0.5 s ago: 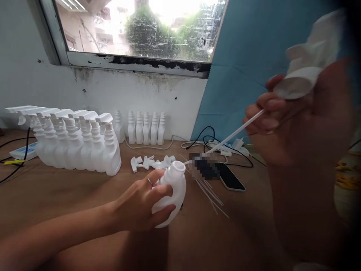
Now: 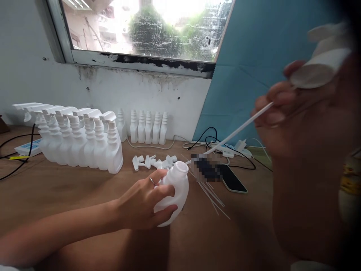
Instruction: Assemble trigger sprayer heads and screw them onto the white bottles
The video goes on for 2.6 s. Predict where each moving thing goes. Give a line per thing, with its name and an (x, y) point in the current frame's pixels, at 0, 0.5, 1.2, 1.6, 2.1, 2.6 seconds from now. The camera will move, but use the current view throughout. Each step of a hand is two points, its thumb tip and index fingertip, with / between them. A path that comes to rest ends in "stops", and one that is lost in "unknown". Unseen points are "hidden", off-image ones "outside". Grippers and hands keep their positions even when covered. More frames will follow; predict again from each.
white trigger sprayer head with tube: (327, 54) (177, 145) (173, 151) (174, 152) (175, 155) (174, 156)
white plastic bottle: (172, 195) (168, 195) (163, 195) (164, 198) (164, 201) (163, 202)
left hand: (171, 205)/(172, 194) (170, 204)/(165, 182) (168, 148)/(172, 135) (166, 151)/(173, 148) (166, 153)/(174, 149) (165, 155)/(173, 152)
right hand: (360, 47)/(277, 79) (177, 159)/(165, 162) (175, 168)/(158, 167) (172, 171)/(162, 168) (166, 173)/(163, 166) (171, 173)/(161, 174)

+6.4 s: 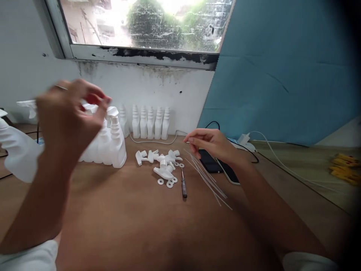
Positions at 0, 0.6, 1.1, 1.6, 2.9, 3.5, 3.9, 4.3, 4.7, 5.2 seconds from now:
white trigger sprayer head: (171, 157) (171, 157) (171, 157) (165, 154) (161, 193) (163, 196) (165, 198) stops
small white ring gasket: (170, 184) (170, 184) (170, 184) (169, 182) (161, 189) hidden hidden hidden hidden hidden
left hand: (117, 107)/(112, 103) (155, 163)/(169, 165) (159, 163)/(167, 162) (161, 159)/(166, 152) (160, 201)/(165, 192) (161, 201)/(159, 191) (160, 201)/(163, 196) (159, 200)/(162, 198) (159, 200)/(160, 190) (158, 203)/(163, 196)
right hand: (190, 140)/(186, 144) (183, 181)/(178, 182) (181, 187)/(177, 186) (177, 185)/(171, 186) (166, 188)/(167, 194) (168, 193)/(164, 197) (167, 195)/(164, 199) (166, 195)/(165, 200) (180, 178)/(173, 176) (196, 167)/(192, 165)

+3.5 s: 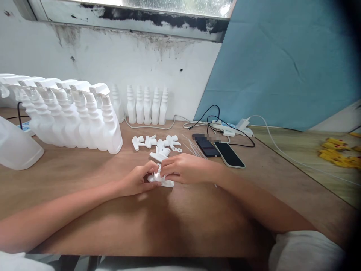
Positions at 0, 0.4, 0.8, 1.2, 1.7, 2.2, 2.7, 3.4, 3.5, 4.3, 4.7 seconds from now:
thin translucent dip tube: hidden hidden hidden hidden hidden (208, 165) (204, 152) (183, 129) (182, 130) (185, 140) (185, 141)
left hand: (159, 185)/(157, 175) (158, 184)/(161, 180) (158, 184)/(160, 182) (157, 183)/(158, 174) (156, 186)/(161, 180) (158, 184)/(160, 171) (160, 186)/(165, 177) stops
right hand: (166, 177)/(162, 180) (165, 179)/(163, 182) (164, 179)/(163, 183) (179, 162)/(172, 161) (195, 150)/(191, 149) (195, 161)/(207, 162) (199, 149)/(205, 152) (172, 146)/(172, 144) (170, 148)/(170, 146) (163, 170)/(159, 174) (162, 168)/(161, 175)

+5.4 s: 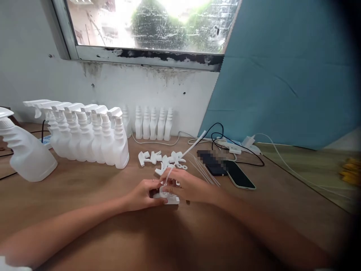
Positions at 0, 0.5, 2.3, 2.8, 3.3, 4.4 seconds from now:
white plastic bottle: (168, 125) (168, 125) (180, 124) (167, 160) (174, 171) (178, 193)
white trigger sprayer head: (166, 196) (166, 196) (229, 186) (255, 158) (348, 60) (192, 150)
thin translucent dip tube: (184, 154) (178, 146) (207, 169) (218, 151) (242, 110) hidden
left hand: (167, 202)/(167, 195) (165, 195)/(164, 194) (184, 118)/(184, 110) (169, 159)/(182, 155) (176, 175)/(193, 170) (171, 200)/(198, 184)
right hand: (164, 187)/(164, 184) (177, 184)/(163, 185) (230, 184)/(225, 172) unknown

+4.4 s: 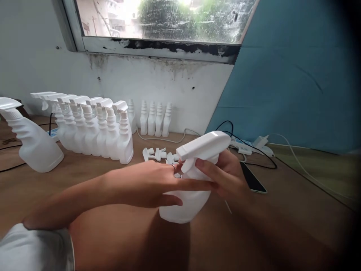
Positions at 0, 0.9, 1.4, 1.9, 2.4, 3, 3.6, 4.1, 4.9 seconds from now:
white plastic bottle: (186, 194) (216, 201) (206, 206) (211, 208) (211, 214) hidden hidden (194, 215) (56, 154)
white trigger sprayer head: (204, 148) (195, 148) (192, 153) (191, 154) (192, 155) (191, 156) (195, 151) (218, 148) (24, 112)
left hand: (177, 201)/(208, 186) (183, 160)/(197, 134) (182, 156)/(192, 142) (184, 161)/(195, 146) (180, 158)/(195, 147) (179, 160)/(194, 147) (125, 104)/(130, 81) (166, 218)/(172, 184) (64, 163)/(45, 162)
right hand: (196, 159)/(191, 153) (205, 175)/(179, 169) (194, 175)/(176, 166) (194, 175)/(175, 169) (185, 181)/(177, 164) (178, 176)/(173, 159) (186, 179)/(173, 173) (213, 179)/(176, 149) (172, 238)/(158, 225)

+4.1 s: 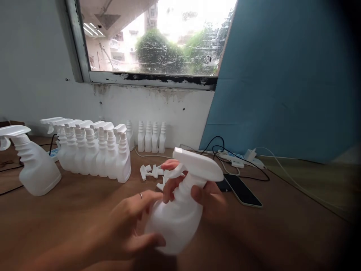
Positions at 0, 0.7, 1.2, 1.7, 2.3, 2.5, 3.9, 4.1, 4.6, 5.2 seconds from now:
white plastic bottle: (175, 218) (58, 176) (55, 175) (52, 174) stops
white trigger sprayer head: (197, 167) (36, 138) stops
white trigger sprayer head: (146, 171) (146, 171) (146, 171) (146, 171) (146, 171) (150, 169) (164, 213) (166, 212) stops
small white ring gasket: hidden (166, 199) (166, 199) (166, 199) (167, 198) (171, 200) (168, 210) (167, 209) hidden hidden
left hand: (162, 235)/(167, 200) (64, 184)/(46, 184) unknown
right hand: (194, 193)/(167, 168) (170, 261)/(155, 247) (166, 270)/(151, 249) (165, 260)/(153, 249) (172, 212)/(166, 203) (174, 206)/(171, 206) (174, 213)/(171, 214) (174, 216)/(171, 213) (171, 214)/(169, 211) (171, 212)/(167, 206)

